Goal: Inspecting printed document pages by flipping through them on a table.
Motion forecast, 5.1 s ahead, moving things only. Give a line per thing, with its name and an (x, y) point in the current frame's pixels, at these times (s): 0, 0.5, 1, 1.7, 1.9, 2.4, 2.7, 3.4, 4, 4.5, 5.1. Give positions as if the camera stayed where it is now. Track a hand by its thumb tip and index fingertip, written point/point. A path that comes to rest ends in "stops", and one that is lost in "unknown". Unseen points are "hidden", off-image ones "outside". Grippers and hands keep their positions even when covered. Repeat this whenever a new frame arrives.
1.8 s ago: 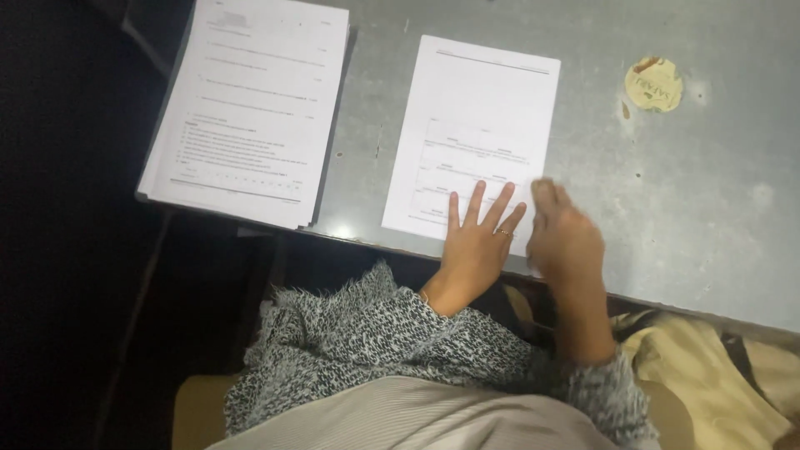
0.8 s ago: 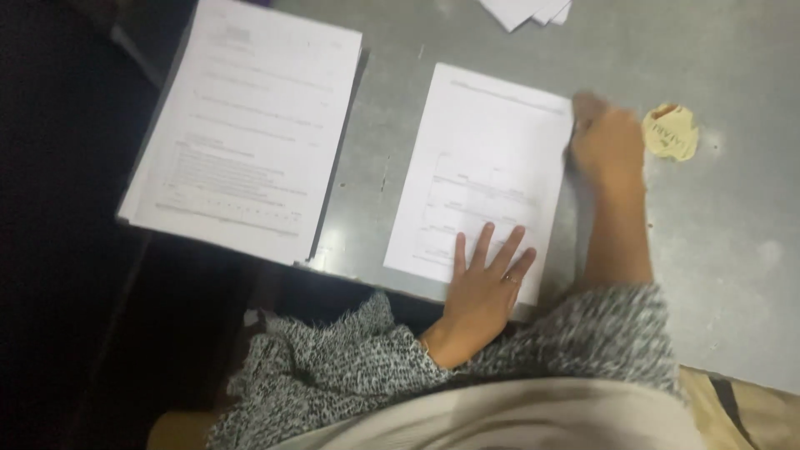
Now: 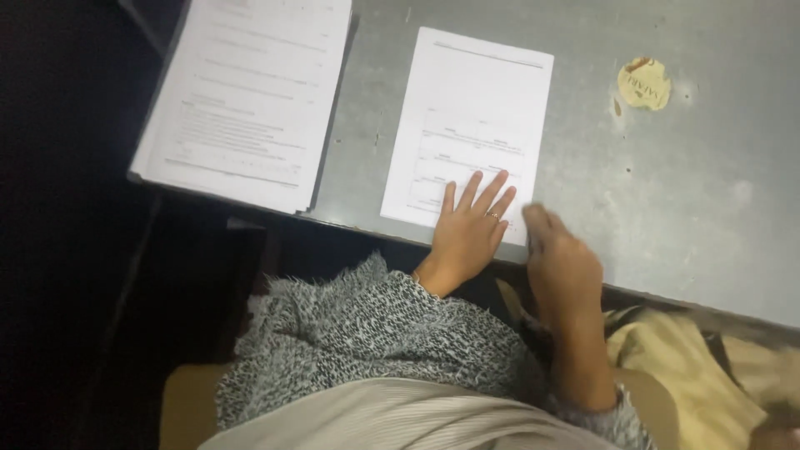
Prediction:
folded printed paper booklet: (469, 135) (469, 133) (470, 136) (472, 125) (471, 123) (468, 133) (469, 131) (472, 136) (471, 124) (471, 131) (495, 163)
wooden folding block: (538, 225) (530, 242) (522, 266) (548, 79) (554, 44) (523, 243) (555, 174) (547, 237) (549, 116) (537, 251) (632, 240)
left hand: (506, 223)/(514, 189) (501, 219)/(513, 185) (507, 222)/(513, 187) (515, 225)/(512, 181) (512, 229)/(514, 178) (504, 223)/(512, 184) (507, 220)/(513, 182) (512, 228)/(514, 186) (510, 220)/(513, 178) (511, 226)/(513, 184) (527, 280)/(510, 232)
right hand: (538, 238)/(522, 214) (540, 270)/(520, 226) (498, 284)/(513, 250) (548, 102)/(552, 85) (562, 59)/(557, 57) (523, 276)/(512, 228) (548, 191)/(541, 161) (532, 258)/(523, 209) (548, 146)/(539, 122) (538, 294)/(521, 241) (603, 236)/(625, 205)

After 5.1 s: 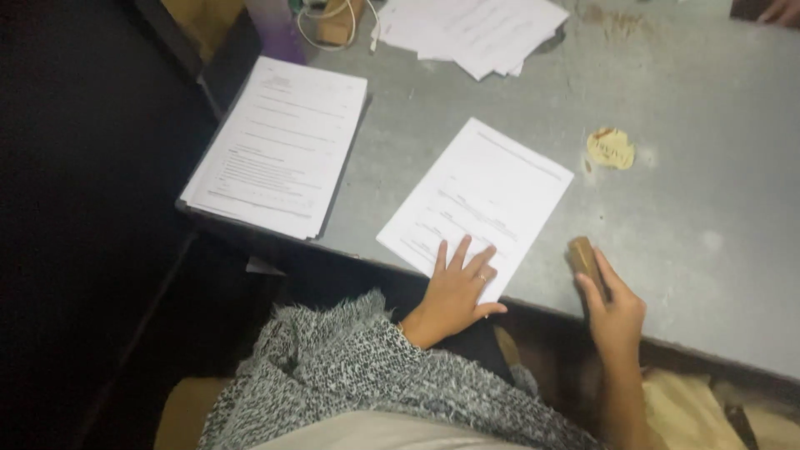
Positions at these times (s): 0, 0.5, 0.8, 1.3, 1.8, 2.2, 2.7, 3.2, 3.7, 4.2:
folded printed paper booklet: (478, 209) (503, 222) (533, 257) (522, 274) (483, 248) (487, 236) (455, 228) stops
wooden folding block: (588, 269) (686, 295) (711, 280) (711, 280) (671, 277) (674, 276) (541, 235) (489, 139) (479, 159) (491, 207)
left hand: (507, 314)/(493, 270) (484, 299)/(517, 293) (466, 269)/(476, 261) (396, 201)/(406, 207) (427, 159)/(421, 145) (505, 227)/(483, 178) (493, 202)/(489, 177) (494, 193)/(486, 159) stops
right hand: (579, 278)/(595, 249) (643, 277)/(645, 253) (561, 294)/(566, 297) (698, 299)/(688, 307) (645, 286)/(651, 261) (638, 295)/(648, 252) (528, 264)/(523, 239) (494, 165)/(493, 154) (514, 202)/(510, 203) (545, 275)/(527, 259)

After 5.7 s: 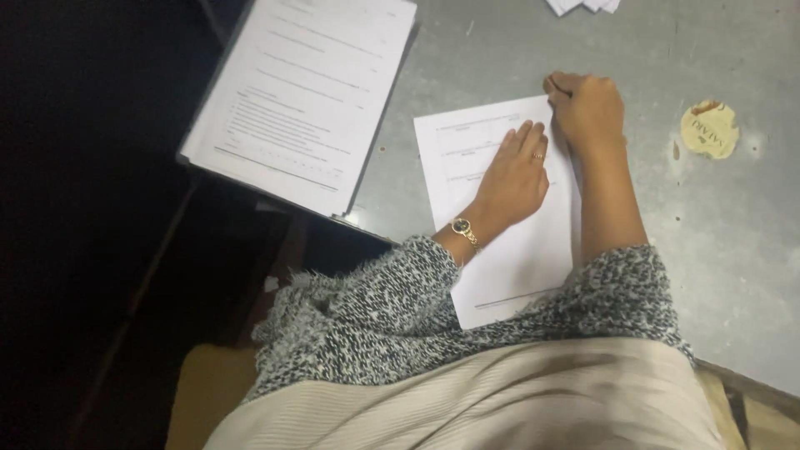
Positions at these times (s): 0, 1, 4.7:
folded printed paper booklet: (502, 210) (509, 204) (341, 120)
wooden folding block: (559, 93) (699, 258) outside
left hand: (544, 170)/(544, 134) (487, 301)/(528, 277) unknown
right hand: (549, 87)/(547, 95) (676, 231)/(692, 226) (618, 328)/(618, 317)

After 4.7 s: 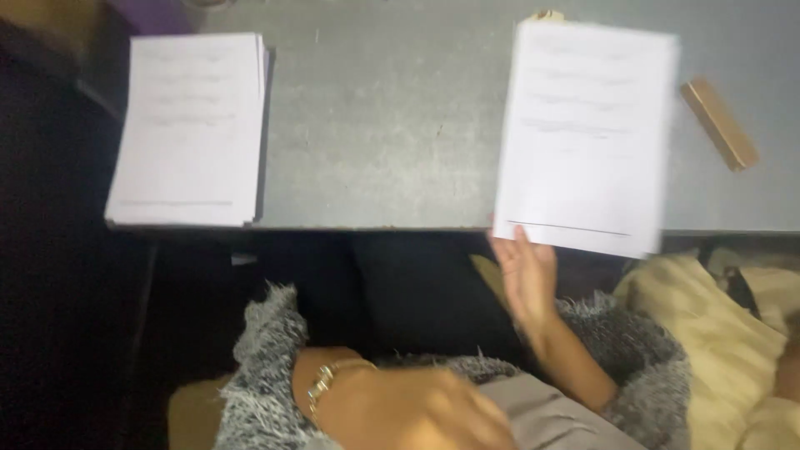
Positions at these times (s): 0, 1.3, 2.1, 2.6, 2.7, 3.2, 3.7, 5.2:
folded printed paper booklet: (585, 138) (493, 143) (493, 140) (505, 154) (508, 157) (514, 171) (519, 169) (474, 136)
right hand: (516, 228)/(519, 219) (573, 219)/(574, 195) (543, 220)/(537, 208) (551, 218)/(569, 184) (559, 217)/(576, 182) (570, 218)/(588, 186) (521, 238)/(559, 187) (507, 236)/(505, 218)

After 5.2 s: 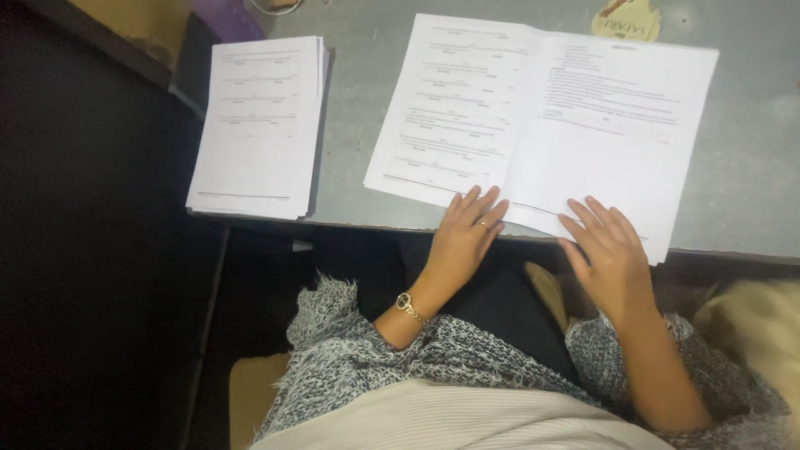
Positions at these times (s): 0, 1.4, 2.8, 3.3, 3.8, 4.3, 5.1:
folded printed paper booklet: (531, 131) (571, 145) (557, 117) (555, 114) (550, 113) (553, 120) (558, 121)
left hand: (499, 225)/(506, 205) (528, 245)/(535, 228) (536, 251)/(538, 219) (535, 250)/(534, 218) (534, 246)/(531, 219) (538, 248)/(539, 218) (540, 250)/(539, 219)
right hand: (562, 241)/(561, 221) (552, 251)/(548, 226) (551, 211)/(545, 207) (546, 214)/(540, 211) (554, 217)/(540, 212) (547, 211)/(539, 210) (547, 213)/(540, 211)

